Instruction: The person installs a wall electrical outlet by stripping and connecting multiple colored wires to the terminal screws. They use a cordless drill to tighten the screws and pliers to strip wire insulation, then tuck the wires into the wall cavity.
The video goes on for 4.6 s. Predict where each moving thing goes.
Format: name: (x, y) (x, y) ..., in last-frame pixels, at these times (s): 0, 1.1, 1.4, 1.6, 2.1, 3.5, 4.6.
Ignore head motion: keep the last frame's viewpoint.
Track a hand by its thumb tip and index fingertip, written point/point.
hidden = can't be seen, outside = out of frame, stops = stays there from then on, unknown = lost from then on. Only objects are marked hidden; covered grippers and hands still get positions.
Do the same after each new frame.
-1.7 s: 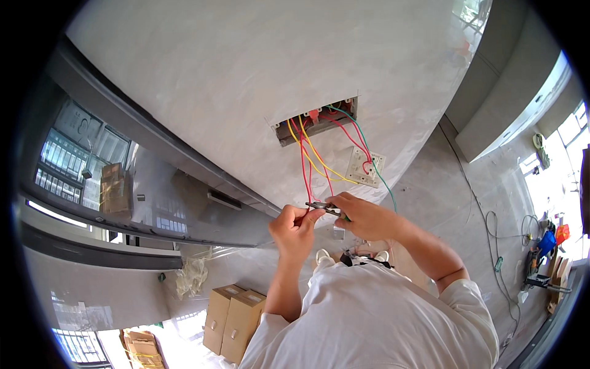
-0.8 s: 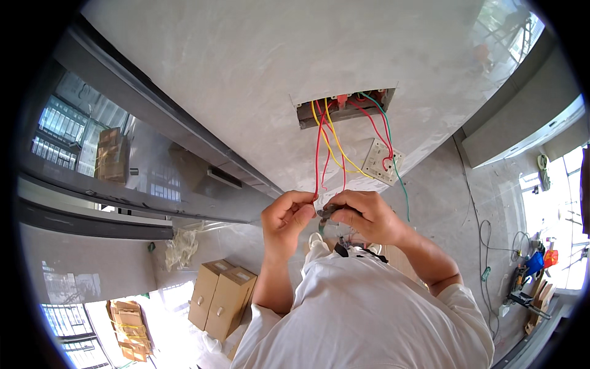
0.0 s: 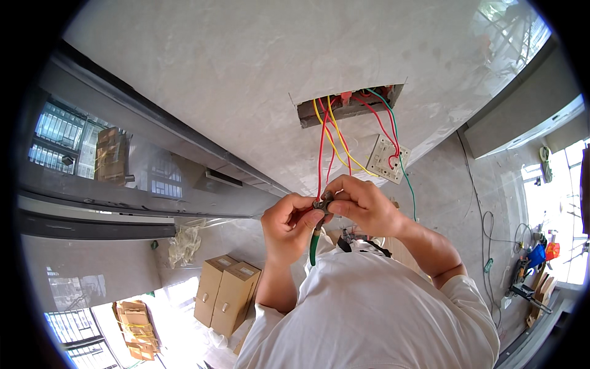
green-handled cutting pliers: (319, 221) (316, 218) (318, 217) (375, 213) (345, 201) (344, 204) (344, 216)
long red wire: (320, 160) (311, 157) (307, 160) (317, 159) (321, 157) (317, 153) (315, 162)
left hand: (320, 211)/(317, 205) (313, 208)/(304, 200) (302, 217)/(298, 195) (311, 220)/(313, 197) (328, 222)/(323, 201) (324, 200)/(321, 190) (305, 213)/(306, 204)
right hand: (333, 205)/(328, 200) (324, 203)/(318, 197) (341, 220)/(328, 204) (369, 216)/(342, 216) (340, 214)/(332, 219) (339, 223)/(337, 225) (341, 207)/(333, 219)

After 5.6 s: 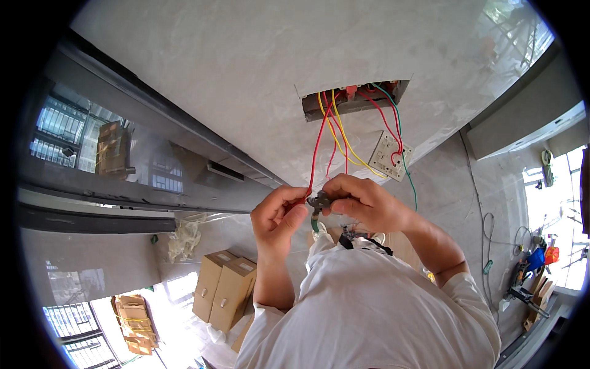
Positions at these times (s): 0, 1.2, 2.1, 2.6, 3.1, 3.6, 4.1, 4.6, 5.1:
green-handled cutting pliers: (317, 208) (307, 215) (308, 203) (342, 187) (340, 183) (381, 221) (363, 202) (370, 205) (385, 192)
long red wire: (314, 157) (309, 154) (307, 150) (315, 157) (317, 159) (320, 157) (337, 154) (335, 154) (334, 145)
left hand: (304, 206)/(304, 190) (305, 201)/(292, 202) (301, 193)/(291, 196) (304, 209)/(305, 199) (307, 207)/(309, 204) (313, 210)/(315, 193) (331, 212)/(337, 194) (337, 190)/(345, 168) (346, 178)/(354, 165)
right hand: (336, 206)/(325, 196) (323, 201)/(309, 194) (321, 192)/(309, 181) (322, 202)/(321, 198) (318, 190)/(320, 189) (368, 217)/(367, 228) (345, 209)/(344, 182) (367, 197)/(354, 176) (373, 189)/(364, 174)

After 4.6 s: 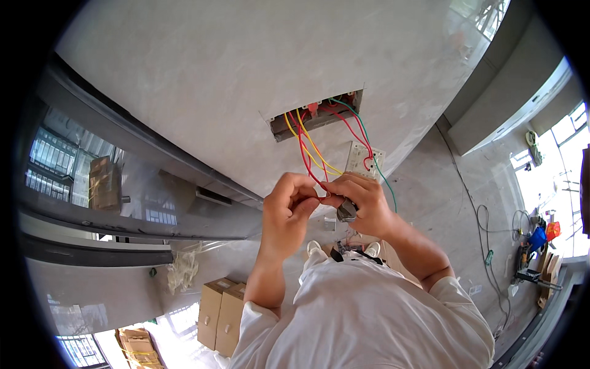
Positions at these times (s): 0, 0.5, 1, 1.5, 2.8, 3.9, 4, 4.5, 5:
green-handled cutting pliers: (347, 210) (359, 196) (348, 212) (349, 215) (334, 208) (390, 202) (393, 193) (404, 183) (416, 186)
long red wire: (307, 168) (305, 159) (308, 163) (308, 163) (305, 172) (324, 162) (325, 162) (332, 166) (326, 165)
left hand: (313, 201)/(317, 179) (320, 188)/(326, 175) (325, 187)/(329, 182) (328, 187)/(329, 178) (307, 202)/(304, 198) (333, 191)/(346, 179) (337, 188)/(348, 179) (348, 189)/(355, 184) (351, 184)/(350, 180)
right hand: (344, 204)/(327, 186) (348, 195)/(336, 182) (338, 192)/(340, 184) (342, 192)/(344, 184) (335, 198)/(330, 193) (365, 203)/(367, 199) (368, 199)/(370, 189) (377, 201)/(380, 187) (395, 180)/(393, 171)

